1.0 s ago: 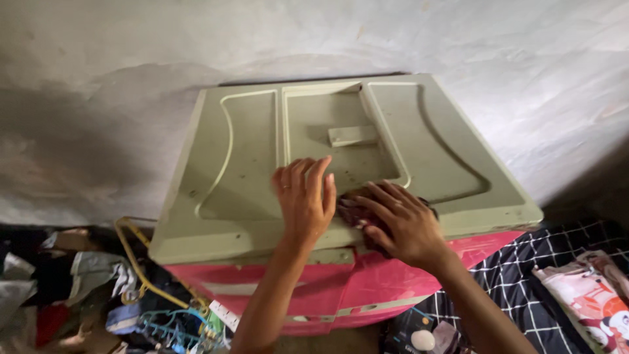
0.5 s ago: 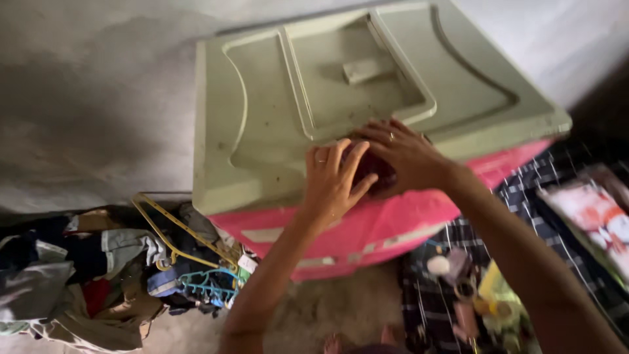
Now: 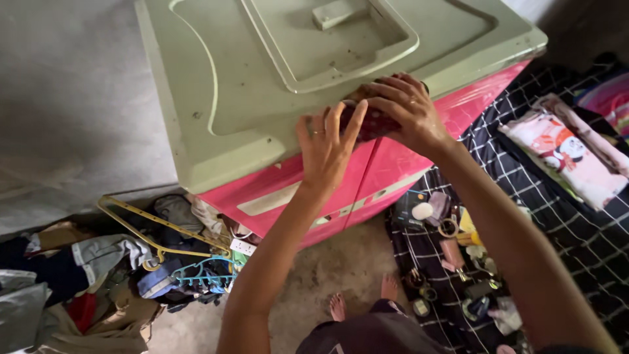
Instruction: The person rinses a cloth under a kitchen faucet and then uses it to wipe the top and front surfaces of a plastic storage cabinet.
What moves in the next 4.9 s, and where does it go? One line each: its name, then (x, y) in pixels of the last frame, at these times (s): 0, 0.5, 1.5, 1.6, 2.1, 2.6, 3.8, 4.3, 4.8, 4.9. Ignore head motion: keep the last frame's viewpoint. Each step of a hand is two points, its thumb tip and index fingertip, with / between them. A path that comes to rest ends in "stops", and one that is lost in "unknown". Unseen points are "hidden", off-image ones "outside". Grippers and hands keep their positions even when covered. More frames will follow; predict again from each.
dark maroon cloth: (378, 113) (458, 86) (310, 155) (255, 180) (365, 147) (319, 174) (374, 181) (384, 175) (411, 94) (362, 91)
pink plastic cabinet door: (285, 197) (280, 201) (307, 197) (313, 199) (296, 208) (307, 214) (295, 192) stops
left hand: (343, 129)/(362, 101) (361, 156)/(366, 123) (324, 180)/(321, 179) (296, 204)/(294, 212) (307, 215)/(274, 224) (316, 212)/(288, 210) (356, 169)/(372, 154) (349, 180)/(379, 153) (371, 173)/(393, 154) (376, 173)/(393, 153)
right hand: (372, 124)/(370, 98) (451, 97)/(457, 72) (314, 181)/(290, 163) (257, 202)/(227, 195) (374, 157)/(364, 144) (328, 180)/(319, 165) (367, 186)/(371, 173) (375, 178)/(380, 164) (411, 88)/(409, 77) (362, 107)/(355, 87)

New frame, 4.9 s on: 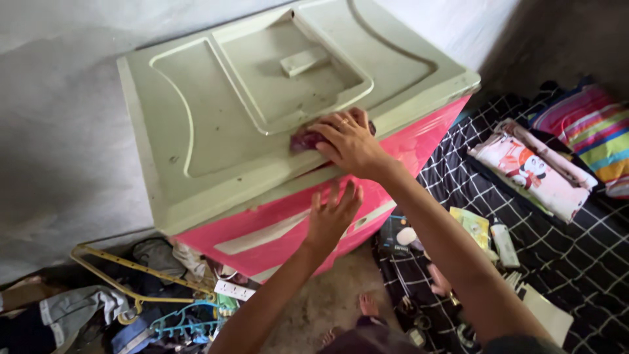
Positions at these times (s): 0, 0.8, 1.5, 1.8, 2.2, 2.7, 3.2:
dark maroon cloth: (322, 135) (403, 53) (347, 15) (403, 41) (434, 69) (287, 151) (501, 187)
pink plastic cabinet door: (270, 232) (287, 225) stops
left hand: (347, 206)/(359, 187) (382, 115)/(373, 89) (342, 104)/(330, 82) (380, 103)/(371, 78) (352, 121)/(342, 94) (271, 148)/(263, 122) (427, 257)/(440, 230)
right hand: (324, 149)/(316, 131) (400, 45)/(404, 25) (327, 24)/(322, 16) (388, 56)/(379, 39) (423, 74)/(412, 63) (254, 191)/(237, 166) (487, 193)/(499, 176)

